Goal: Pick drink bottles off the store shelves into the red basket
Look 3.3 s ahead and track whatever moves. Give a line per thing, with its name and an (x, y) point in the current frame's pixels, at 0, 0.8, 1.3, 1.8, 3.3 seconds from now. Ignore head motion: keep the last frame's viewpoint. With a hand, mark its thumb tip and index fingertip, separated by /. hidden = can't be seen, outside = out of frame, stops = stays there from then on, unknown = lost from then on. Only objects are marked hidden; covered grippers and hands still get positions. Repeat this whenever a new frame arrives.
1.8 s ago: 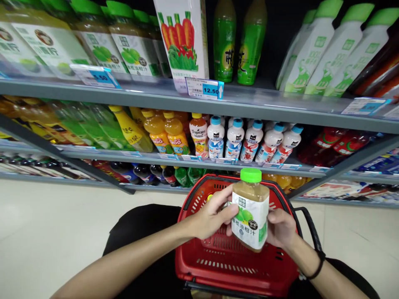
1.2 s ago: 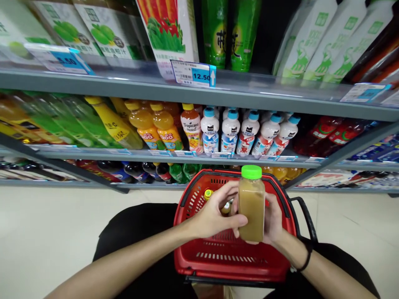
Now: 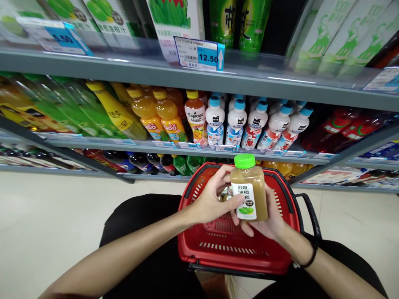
green-capped olive juice bottle: (249, 189) (249, 187) (242, 186) (237, 191) (234, 190)
left hand: (247, 199)/(238, 180) (245, 192)/(244, 177) (236, 183)/(244, 169) (238, 196)/(246, 174) (241, 184)/(232, 172)
right hand: (261, 180)/(231, 197) (261, 180)/(232, 192) (241, 199)/(241, 178) (231, 214)/(249, 196) (236, 201)/(242, 197)

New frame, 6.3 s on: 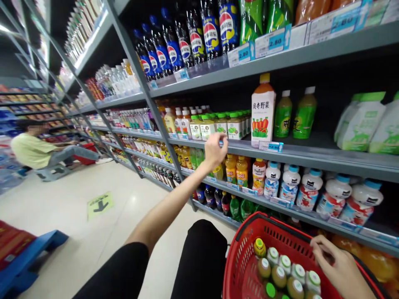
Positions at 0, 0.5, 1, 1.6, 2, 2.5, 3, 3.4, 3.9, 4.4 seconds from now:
green-capped olive juice bottle: (234, 126) (234, 126) (246, 145) (291, 232) (297, 229) (298, 233) (290, 239) (289, 242) (292, 252) (272, 241)
left hand: (227, 139)/(230, 139) (240, 126)/(231, 116) (254, 149)/(256, 138) (293, 222)/(299, 209) (300, 228)/(299, 206) (296, 231)/(298, 215) (298, 252)/(304, 227) (300, 270)/(298, 222) (300, 272)/(301, 228) (258, 253)/(290, 234)
right hand: (312, 248)/(311, 252) (307, 251)/(308, 258) (309, 243)/(308, 250) (287, 256)/(307, 218) (288, 250)/(303, 236) (302, 247)/(310, 219) (289, 263)/(300, 233) (291, 263)/(299, 232) (295, 266)/(300, 238) (279, 283)/(270, 254)

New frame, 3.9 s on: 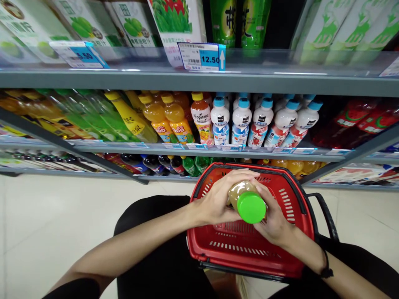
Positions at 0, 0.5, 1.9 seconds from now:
green-capped olive juice bottle: (246, 200) (222, 199) (231, 181)
left hand: (254, 221)/(256, 178) (204, 233)/(243, 190) (240, 174)/(241, 167)
right hand: (248, 207)/(254, 186) (235, 228)/(223, 216) (236, 208)/(247, 173)

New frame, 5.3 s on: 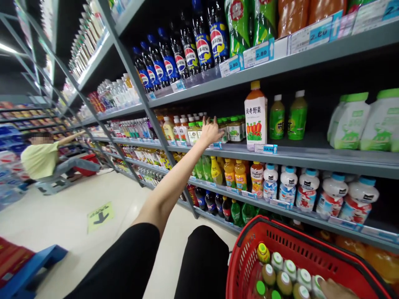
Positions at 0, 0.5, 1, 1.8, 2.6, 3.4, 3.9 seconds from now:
green-capped olive juice bottle: (221, 130) (224, 132) (285, 204) (310, 236) (314, 247) (315, 253) (297, 230)
left hand: (224, 131)/(215, 117) (231, 131)/(220, 118) (284, 206)/(274, 163) (310, 239)/(319, 211) (308, 250)/(310, 225) (312, 261)/(313, 235) (299, 213)/(294, 202)

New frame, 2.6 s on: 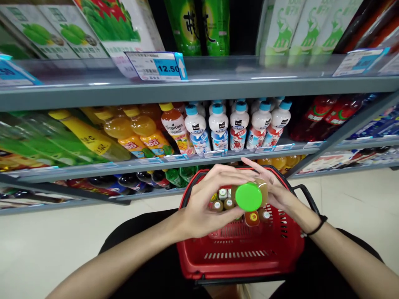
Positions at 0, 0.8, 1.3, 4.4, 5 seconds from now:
green-capped olive juice bottle: (251, 194) (252, 200) (234, 181) hidden hidden
left hand: (247, 209)/(249, 183) (252, 220)/(254, 196) (234, 165)/(228, 152) outside outside
right hand: (264, 186)/(242, 160) (254, 186)/(237, 165) (245, 189)/(229, 184) unknown

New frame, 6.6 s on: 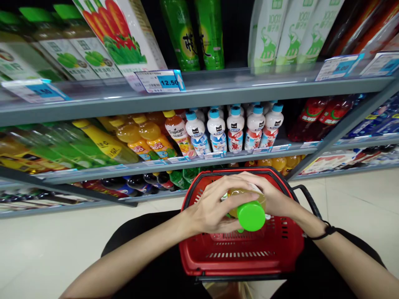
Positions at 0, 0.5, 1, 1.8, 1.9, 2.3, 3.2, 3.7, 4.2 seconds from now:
green-capped lime juice bottle: (246, 208) (247, 208) (246, 207) (237, 183) (239, 183) (252, 183) (240, 191) (236, 188) (232, 186)
left hand: (253, 226)/(260, 199) (257, 226)/(260, 197) (258, 227)/(256, 197) (228, 174)/(237, 159) (230, 177)/(237, 159) (235, 182)/(233, 164) (244, 211)/(255, 187) (234, 169)/(228, 167) (230, 163)/(229, 170)
right hand: (236, 210)/(226, 187) (236, 213)/(229, 192) (237, 204)/(232, 192) (235, 199)/(235, 201) (237, 198)/(238, 201) (262, 177)/(247, 203) (238, 202)/(236, 175) (241, 184)/(240, 209) (242, 184)/(241, 213)

